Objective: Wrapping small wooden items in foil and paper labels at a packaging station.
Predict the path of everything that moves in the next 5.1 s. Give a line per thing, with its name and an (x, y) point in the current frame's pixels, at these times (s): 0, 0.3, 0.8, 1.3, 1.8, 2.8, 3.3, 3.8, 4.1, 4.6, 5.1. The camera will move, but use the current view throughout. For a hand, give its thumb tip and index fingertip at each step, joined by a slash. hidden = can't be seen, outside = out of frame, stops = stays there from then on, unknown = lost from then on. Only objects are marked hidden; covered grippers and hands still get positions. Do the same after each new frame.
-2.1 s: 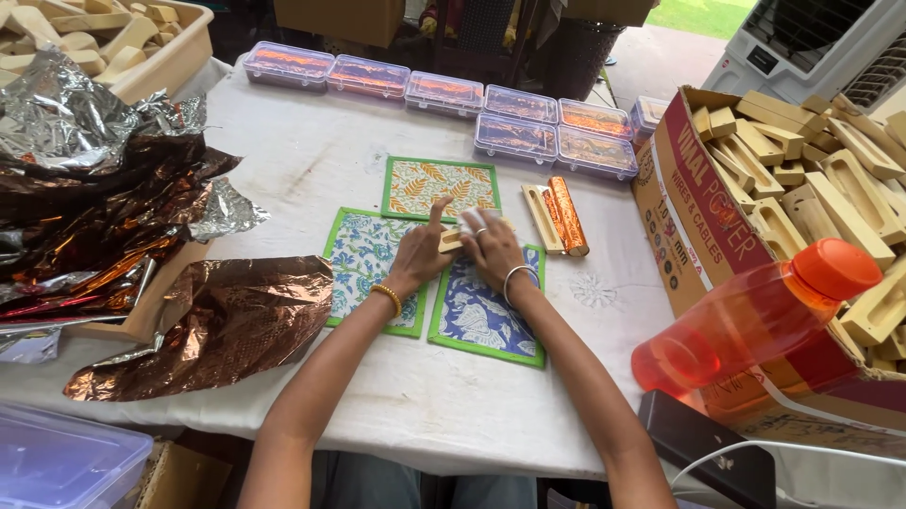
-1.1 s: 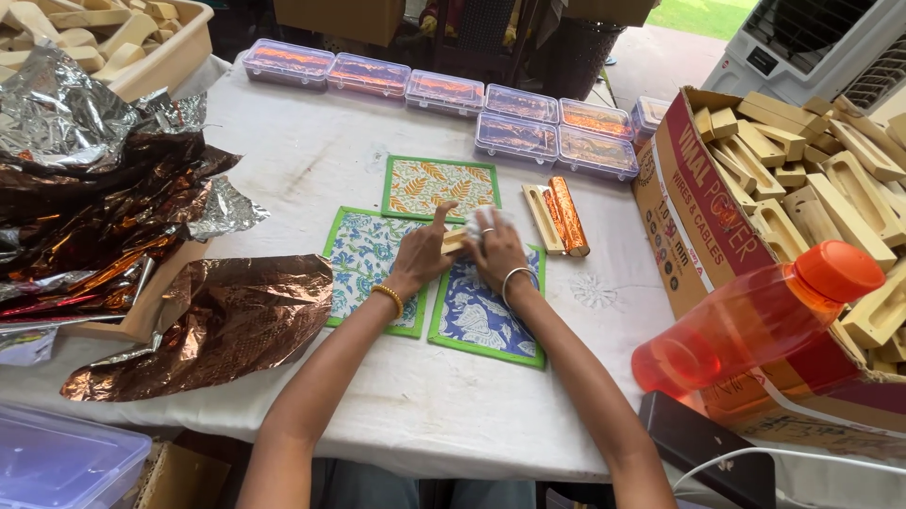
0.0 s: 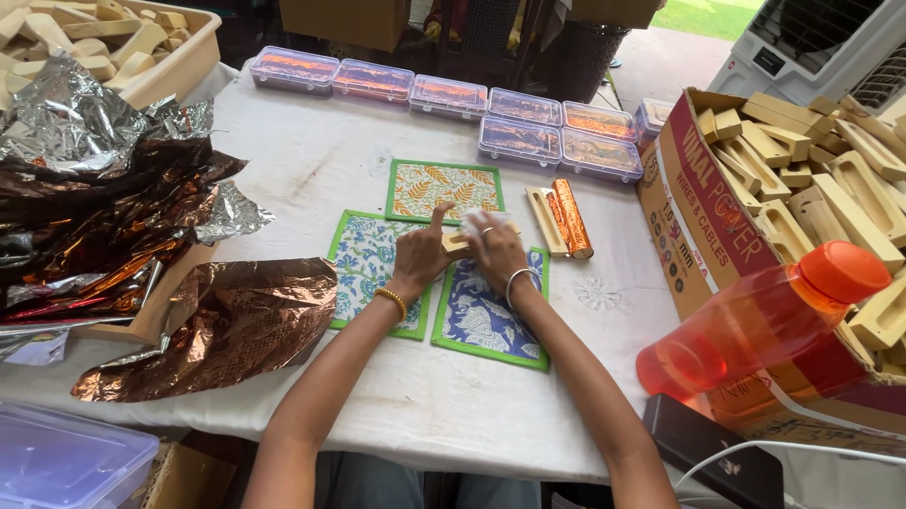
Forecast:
white wiping cloth: (481, 223) (485, 221) (500, 221) (472, 224) (474, 218) (495, 218) (469, 221) (480, 217) (461, 225) (487, 215) (468, 221)
left hand: (472, 248)/(449, 204) (475, 252)/(455, 208) (467, 254)/(461, 206) (464, 243)/(460, 214) (468, 238)/(454, 220) (467, 255)/(462, 209) (445, 238)/(458, 207) (445, 247)/(464, 208) (445, 246)/(452, 203) (440, 244)/(446, 210) (452, 237)/(461, 216)
right hand: (465, 238)/(470, 213) (470, 237)/(481, 213) (478, 228)/(493, 210) (460, 246)/(467, 233) (474, 236)/(469, 215) (491, 225)/(491, 210) (469, 234)/(465, 220) (477, 228)/(475, 217) (462, 239)/(459, 221) (479, 227)/(484, 209) (461, 240)/(462, 223)

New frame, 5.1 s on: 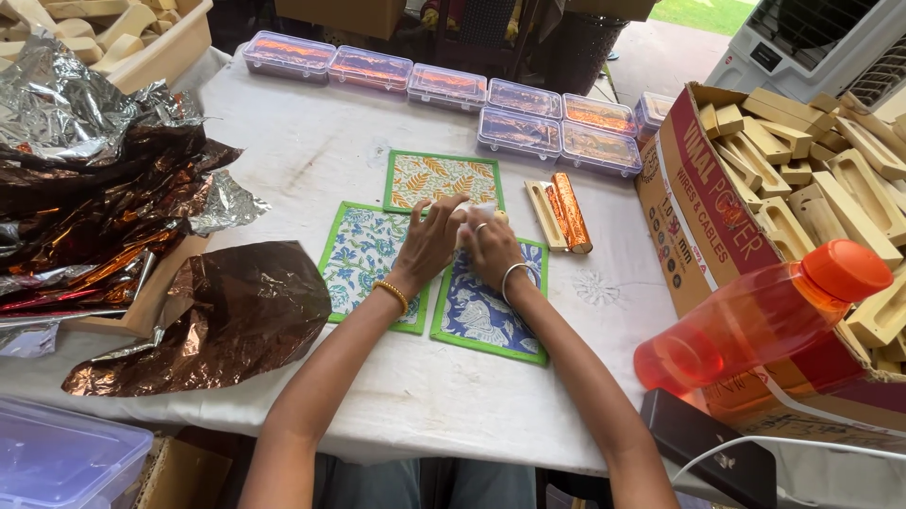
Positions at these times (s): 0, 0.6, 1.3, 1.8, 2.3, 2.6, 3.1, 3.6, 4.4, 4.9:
grooved wooden block: (462, 226) (462, 222) (469, 218) (474, 215) (480, 203) (468, 231) (464, 230) (457, 219) (483, 227) (481, 202)
white wiping cloth: (473, 213) (474, 213) (485, 224) (467, 218) (460, 213) (482, 223) (481, 220) (477, 203) (517, 201) (517, 207)
left hand: (456, 230)/(466, 208) (447, 229)/(462, 194) (472, 237)/(488, 219) (442, 215)/(451, 184) (444, 213)/(449, 183) (459, 221)/(473, 196) (451, 227)/(467, 198) (445, 219)/(448, 193) (455, 229)/(463, 222) (472, 227)/(464, 236)
right hand: (465, 233)/(467, 215) (462, 232)/(459, 213) (472, 243)/(479, 221) (462, 244)/(458, 207) (466, 236)/(461, 205) (485, 234)/(487, 206) (484, 237)/(488, 206) (466, 231)/(472, 194) (534, 199)/(524, 210) (540, 208)/(515, 204)

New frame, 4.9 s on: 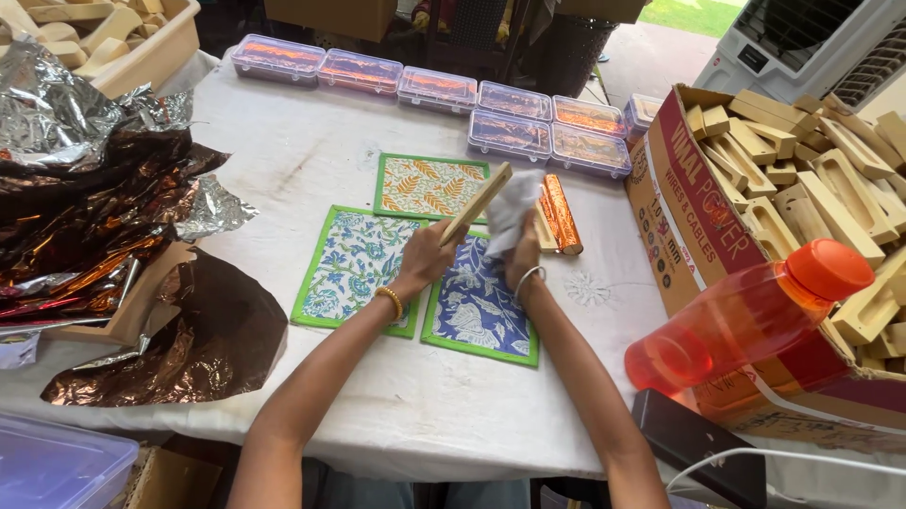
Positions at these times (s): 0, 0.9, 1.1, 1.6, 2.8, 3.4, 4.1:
grooved wooden block: (476, 205) (494, 235) (500, 246) (504, 252) (512, 209) (518, 204) (451, 223)
white wiping cloth: (511, 209) (504, 233) (521, 233) (527, 229) (500, 231) (496, 256) (475, 248)
left hand: (467, 230)/(459, 239) (485, 258)/(468, 268) (495, 269)/(469, 274) (494, 274)/(467, 274) (500, 277)/(479, 252) (491, 257)/(474, 252) (455, 217)/(455, 219)
right hand: (534, 210)/(509, 206) (525, 207)/(494, 207) (540, 207)/(514, 207) (527, 205)/(523, 209) (492, 220)/(490, 218) (486, 223)/(489, 218) (465, 254)/(476, 226)

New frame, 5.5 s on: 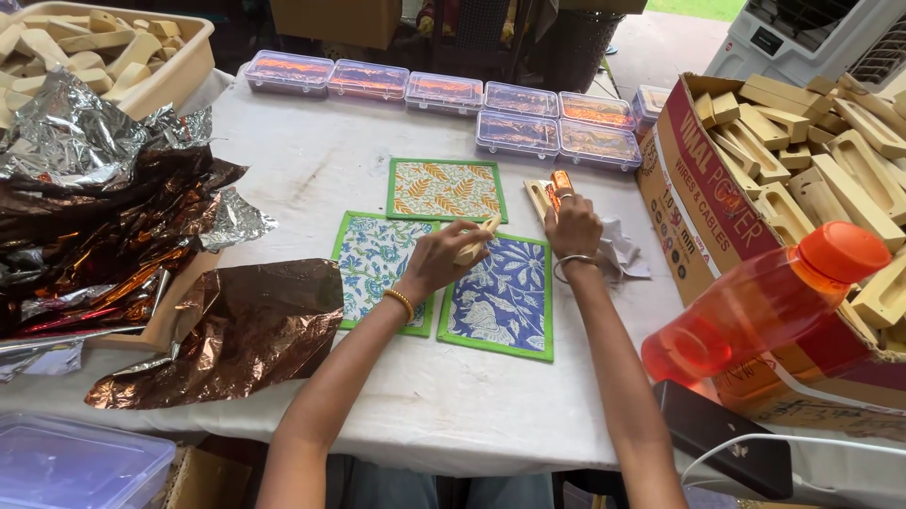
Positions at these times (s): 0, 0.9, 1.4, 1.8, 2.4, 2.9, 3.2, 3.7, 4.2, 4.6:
grooved wooden block: (476, 239) (390, 204) (381, 217) stops
grooved wooden block: (541, 205) (538, 207) (464, 223) (450, 230) (447, 228) (451, 228) (478, 239) (482, 254) (450, 245) (473, 249)
white wiping cloth: (617, 252) (617, 252) (617, 252) (608, 244) (613, 228) (502, 234) (508, 222) (463, 243) (468, 232) (494, 234)
left hand: (486, 250)/(488, 234) (419, 218)/(429, 213) (489, 253)/(472, 231) (471, 256)/(437, 243) (438, 237)/(425, 225) (440, 238)/(427, 218) (463, 242)/(453, 216) (459, 255)/(454, 216) (438, 225)/(434, 214) (460, 232)/(459, 231)
right hand: (551, 208)/(562, 192) (539, 228)/(552, 224) (541, 203)/(556, 190) (578, 234)/(607, 235) (601, 226)/(621, 228) (521, 233)/(519, 223) (513, 232)/(507, 223) (472, 257)/(467, 244) (473, 247)/(465, 234) (493, 242)/(490, 231)

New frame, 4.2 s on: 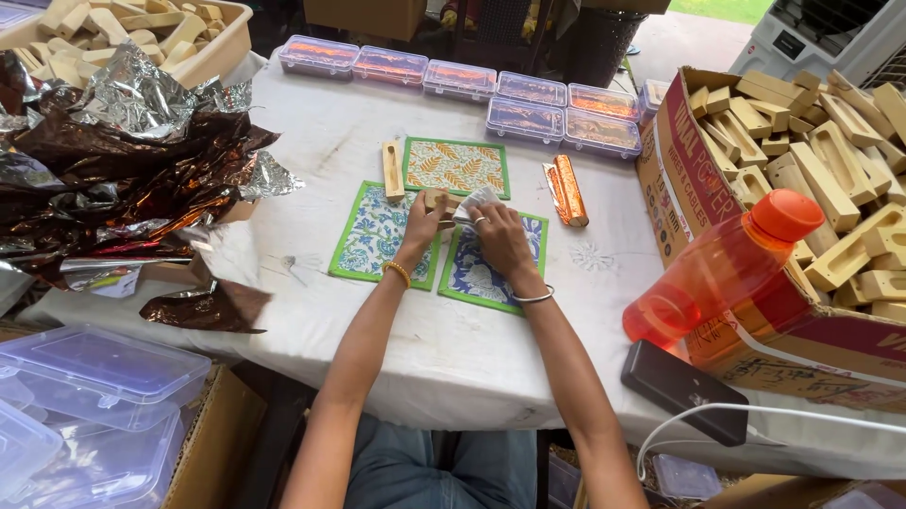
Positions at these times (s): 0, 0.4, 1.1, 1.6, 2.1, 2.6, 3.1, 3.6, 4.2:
grooved wooden block: (456, 208) (479, 211) (485, 212) (473, 216) (483, 208) (476, 213) (480, 212) stops
white wiping cloth: (477, 205) (502, 208) (473, 212) (481, 218) (508, 200) (493, 209) (477, 209) (472, 210) (469, 212)
left hand: (450, 200)/(448, 190) (470, 207)/(470, 207) (458, 202)/(457, 209) (458, 204)/(458, 209) (458, 201)/(456, 205) (456, 204)/(456, 207) stops
right hand: (482, 221)/(475, 208) (502, 218)/(499, 208) (480, 220)/(473, 208) (492, 220)/(486, 207) (511, 215)/(511, 202) (499, 216)/(491, 209) (491, 218)/(482, 211) (482, 218)/(473, 212) (482, 222)/(474, 214)

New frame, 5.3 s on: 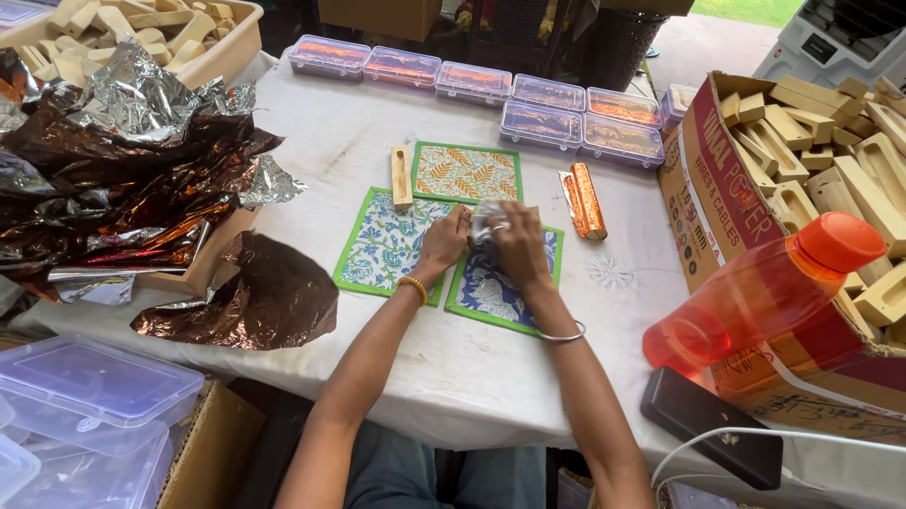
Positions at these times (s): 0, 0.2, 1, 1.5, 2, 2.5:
white wiping cloth: (486, 222) (499, 217) (517, 216) (529, 210) (521, 213) (497, 219)
right hand: (498, 225)/(491, 219) (510, 224)/(502, 216) (525, 231)/(520, 214) (534, 223)/(530, 212) (523, 224)/(519, 213) (507, 230)/(501, 218)

